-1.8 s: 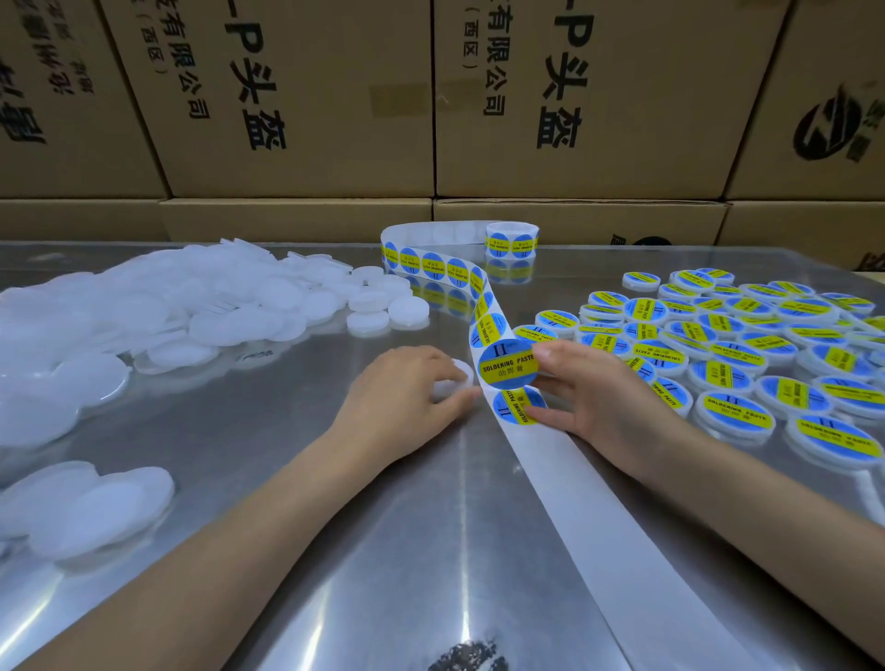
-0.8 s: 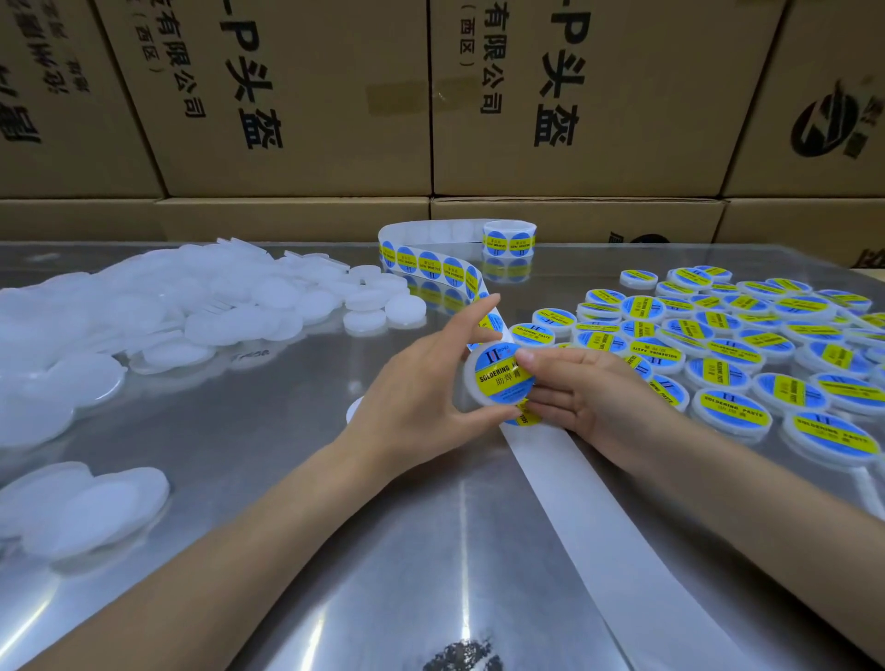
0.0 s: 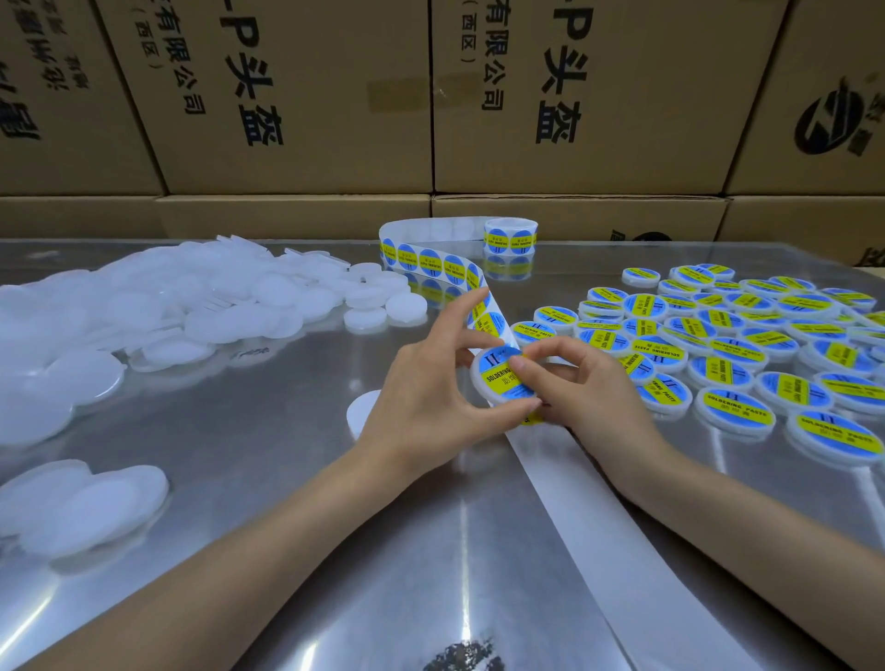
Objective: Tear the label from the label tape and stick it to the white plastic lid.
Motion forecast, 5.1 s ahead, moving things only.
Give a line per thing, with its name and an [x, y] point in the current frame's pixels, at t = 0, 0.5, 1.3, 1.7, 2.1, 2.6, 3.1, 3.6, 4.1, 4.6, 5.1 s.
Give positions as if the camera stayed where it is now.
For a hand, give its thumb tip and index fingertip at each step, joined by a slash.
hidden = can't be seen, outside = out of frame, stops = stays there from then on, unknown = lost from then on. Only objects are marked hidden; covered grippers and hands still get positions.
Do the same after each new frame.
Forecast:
label tape strip: [534, 440] [534, 440] [534, 440] [534, 440] [519, 399] [515, 400] [496, 402] [497, 406] [498, 408] [521, 446] [521, 446]
round blue-yellow label: [506, 374] [526, 368] [549, 360] [536, 349] [533, 331] stops
white plastic lid: [503, 375] [523, 371] [549, 363] [536, 353] [533, 335] stops
round blue-yellow label: [522, 413] [522, 413] [522, 413] [522, 413] [522, 413] [522, 413] [506, 418] [506, 400] [496, 352] [501, 353] [511, 365]
white plastic lid: [365, 414] [365, 414] [365, 414] [365, 414] [365, 414] [365, 414] [365, 414] [365, 414] [365, 414] [365, 414] [416, 415]
left hand: [541, 401]/[494, 284] [551, 405]/[519, 282] [562, 389]/[555, 343] [515, 390]/[545, 378] [519, 413]/[514, 429] [520, 409]/[524, 413] [528, 433]/[491, 360] [521, 419]/[484, 405] [484, 339]/[497, 383] [418, 296]/[423, 303] [463, 415]/[394, 386]
right hand: [509, 360]/[516, 364] [503, 366]/[503, 382] [562, 322]/[544, 369] [552, 311]/[546, 383] [562, 344]/[553, 344] [547, 367]/[538, 341] [499, 417]/[489, 363] [494, 388]/[502, 381] [519, 330]/[511, 342] [526, 340]/[515, 340] [518, 351]/[513, 354]

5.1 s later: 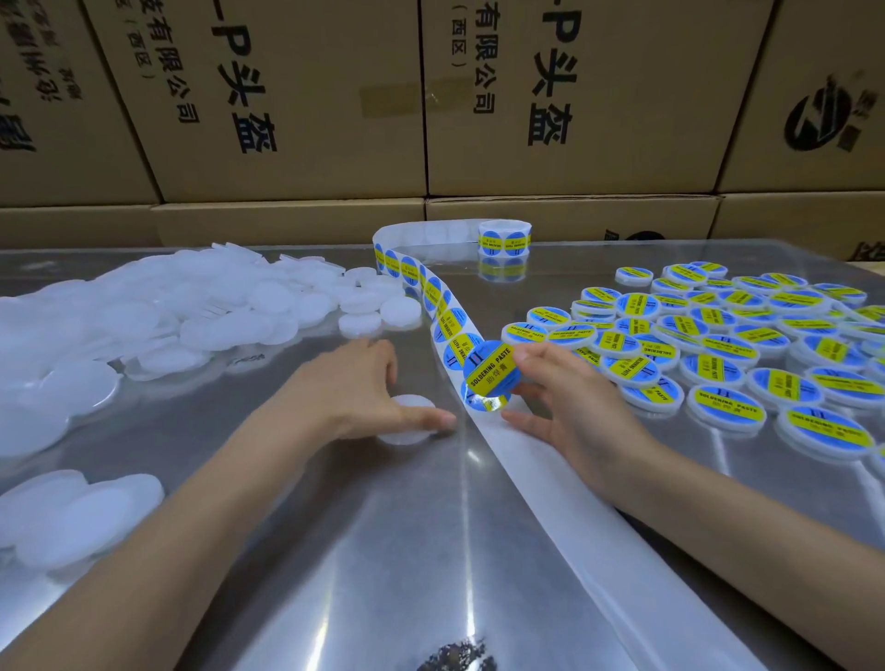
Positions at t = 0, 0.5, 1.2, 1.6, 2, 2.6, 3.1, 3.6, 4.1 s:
round blue-yellow label: [492, 368] [489, 373] [497, 365] [492, 370] [495, 373] [499, 375] [506, 380] [521, 376] [535, 366]
white plastic lid: [407, 418] [430, 399] [474, 373] [484, 375] [488, 376] [494, 377] [503, 382] [517, 378] [534, 370]
left hand: [456, 417]/[389, 390] [468, 408]/[435, 372] [495, 406]/[483, 293] [504, 405]/[491, 294] [507, 406]/[494, 292] [527, 407]/[500, 284] [533, 410]/[514, 287] [549, 411]/[525, 301] [515, 375]/[544, 338]
right hand: [510, 353]/[505, 356] [506, 356]/[498, 359] [510, 347]/[500, 348] [506, 351]/[497, 356] [504, 352]/[498, 358] [503, 356]/[509, 353] [505, 361]/[534, 301] [519, 322]/[474, 345] [531, 326]/[494, 371]

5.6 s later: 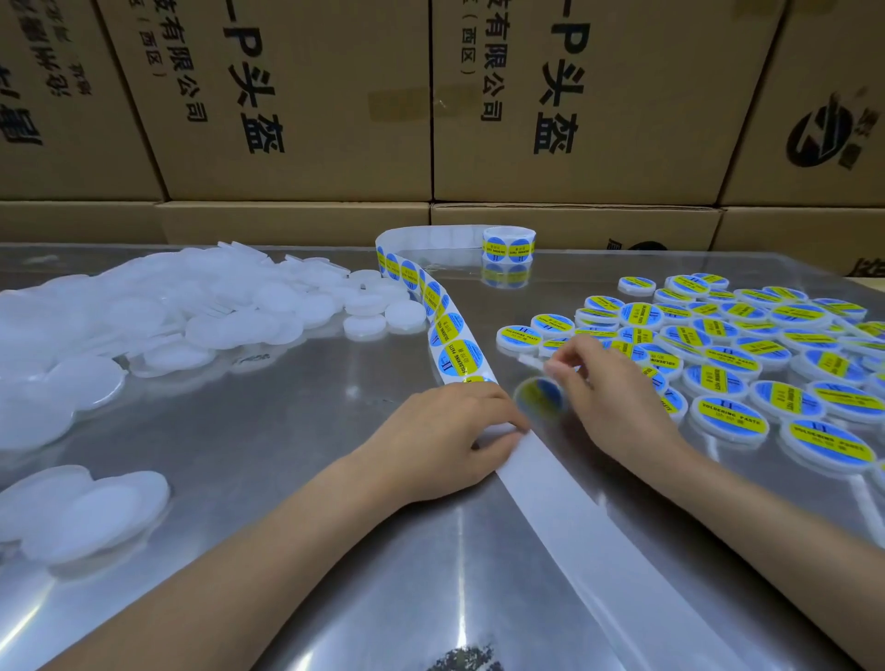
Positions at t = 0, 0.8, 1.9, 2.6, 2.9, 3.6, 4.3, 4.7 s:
label tape strip: [498, 432] [500, 432] [486, 379] [490, 382] [490, 382] [487, 398] [494, 399] [500, 404]
round blue-yellow label: [542, 362] [555, 368] [562, 363] stops
white plastic lid: [542, 365] [555, 372] [562, 366] stops
round blue-yellow label: [477, 380] [477, 380] [477, 380] [477, 380] [477, 380] [477, 380] [516, 406] [532, 418]
white plastic lid: hidden hidden hidden hidden hidden hidden [365, 375] [372, 351]
white plastic lid: hidden hidden [409, 307] [415, 330] stops
left hand: [517, 428]/[530, 424] [515, 427]/[532, 418] [419, 317]/[392, 298] [411, 365]/[411, 333] [411, 387]/[417, 352] [424, 343]/[426, 368] [373, 314]/[383, 353] [371, 378]/[378, 338]
right hand: [549, 357]/[551, 368] [535, 374]/[544, 348] [500, 404]/[485, 382] [507, 392]/[495, 378] [514, 389]/[495, 379] [492, 415]/[479, 376] [498, 414]/[507, 399] [513, 367]/[539, 417]

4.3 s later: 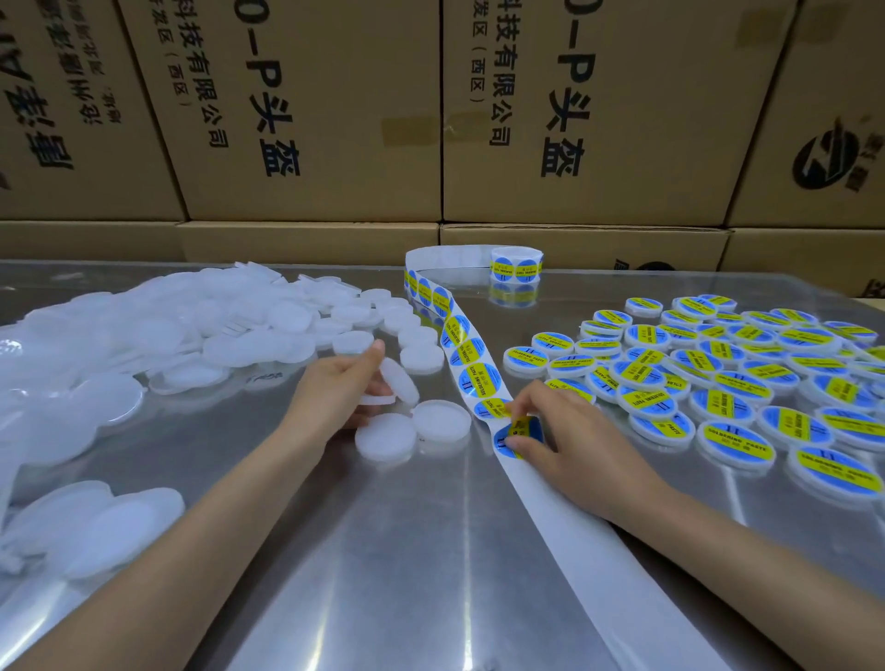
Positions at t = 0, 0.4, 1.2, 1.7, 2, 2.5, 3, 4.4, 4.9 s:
label tape strip: [499, 425] [504, 432] [508, 467] stops
round blue-yellow label: [519, 437] [531, 453] [546, 413] [498, 385] [506, 387] [497, 405] [502, 407] [530, 403] [489, 423]
white plastic lid: [441, 421] [441, 421] [444, 423] [434, 379] [474, 405] [492, 407] [499, 408] [533, 403] [494, 424]
white plastic lid: [398, 380] [419, 382] stops
white plastic lid: [375, 397] [381, 373] hidden hidden [372, 405] stops
left hand: [383, 337]/[392, 374] [380, 399]/[387, 359] [467, 436]/[458, 400] [432, 347]/[434, 390] [465, 365]/[479, 394] [480, 358]/[506, 394] [485, 363]/[515, 398] [510, 361]/[546, 412] [494, 348]/[489, 431]
right hand: [503, 437]/[512, 422] [518, 392]/[544, 441] [561, 345]/[522, 390] [511, 389]/[516, 391] [532, 379]/[507, 374] [517, 388]/[491, 389] [520, 388]/[491, 386] [521, 363]/[528, 424] [475, 404]/[490, 457]

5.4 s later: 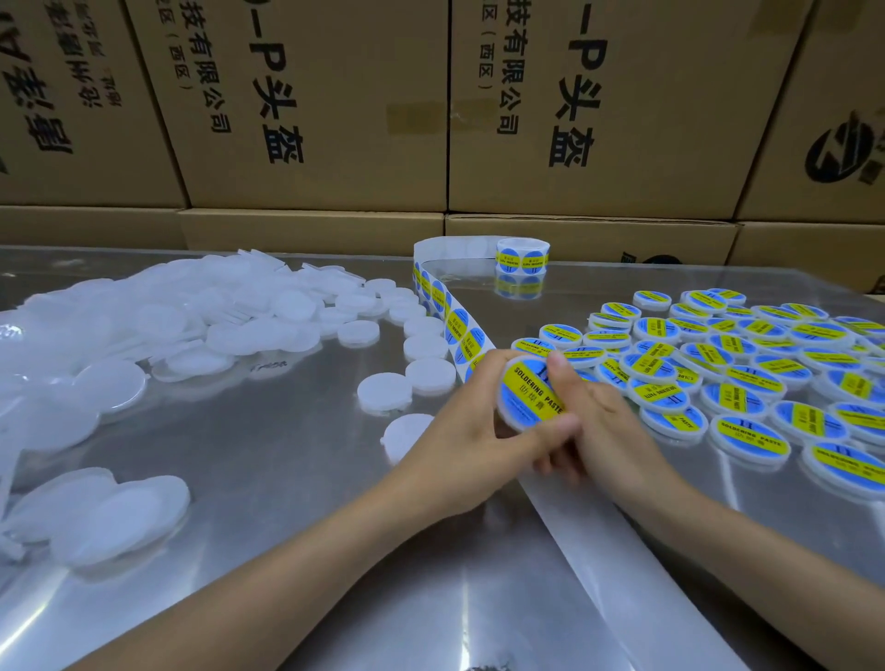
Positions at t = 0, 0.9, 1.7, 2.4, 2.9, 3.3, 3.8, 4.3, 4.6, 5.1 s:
label tape strip: [545, 487] [545, 487] [520, 423] [511, 421] [521, 425] [521, 427] [537, 462] stops
round blue-yellow label: [534, 394] [576, 396] [576, 387] [576, 380] hidden hidden hidden hidden hidden hidden
white plastic lid: [532, 397] [575, 400] [575, 391] [576, 383] hidden hidden hidden hidden hidden hidden
round blue-yellow label: [512, 407] [512, 407] [512, 407] [516, 428] [527, 445] [544, 369] [521, 376] [521, 377] [524, 380] [518, 390]
white plastic lid: [430, 375] [432, 376] [436, 381] [436, 381] [436, 381] [436, 381] [443, 389] [446, 384] [485, 382] [511, 393]
left hand: [566, 412]/[550, 378] [442, 392]/[428, 386] [526, 444]/[510, 401] [523, 442]/[509, 411] [535, 439]/[517, 425] [501, 416]/[510, 421] [455, 398]/[447, 388] [467, 395]/[452, 343] [505, 411]/[489, 319] [533, 426]/[508, 315]
right hand: [553, 347]/[556, 459] [590, 375]/[601, 366] [541, 400]/[528, 371] [512, 438]/[502, 400] [511, 416]/[519, 418] [596, 317]/[544, 362] [543, 371]/[516, 361] [535, 376]/[529, 370] [538, 369]/[523, 367] [535, 379]/[510, 377]

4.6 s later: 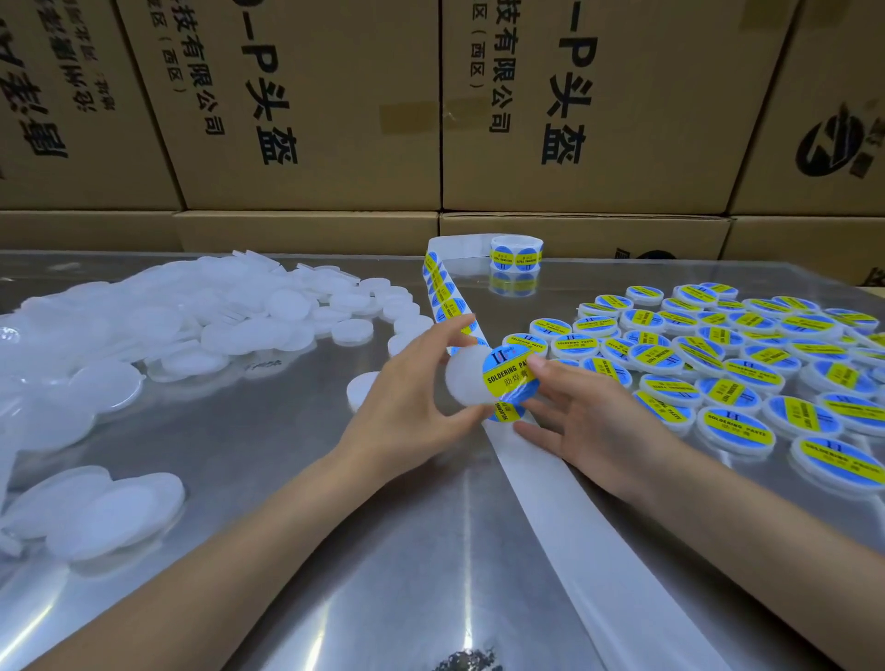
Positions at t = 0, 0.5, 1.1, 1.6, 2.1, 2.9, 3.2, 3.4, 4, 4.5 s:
round blue-yellow label: [512, 374] [505, 383] [507, 385] [507, 384] [508, 386] [516, 384] [518, 386] [525, 393] [532, 380] [568, 394]
white plastic lid: [473, 376] [498, 386] [504, 387] [505, 385] [505, 388] [514, 387] [516, 389] [525, 396] [530, 381] [568, 398]
left hand: [494, 405]/[478, 314] [521, 419]/[495, 311] [529, 420]/[497, 306] [531, 420]/[499, 308] [535, 423]/[500, 307] [530, 420]/[505, 306] [525, 421]/[517, 339] [521, 412]/[528, 346] [488, 418]/[546, 411] [472, 401]/[496, 393]
right hand: [525, 363]/[511, 361] [521, 373]/[499, 372] [515, 373]/[500, 374] [517, 372]/[504, 373] [512, 371]/[519, 374] [507, 389]/[492, 384] [522, 354]/[500, 387] [538, 355]/[507, 371] [534, 362]/[509, 374] [562, 348]/[553, 373]

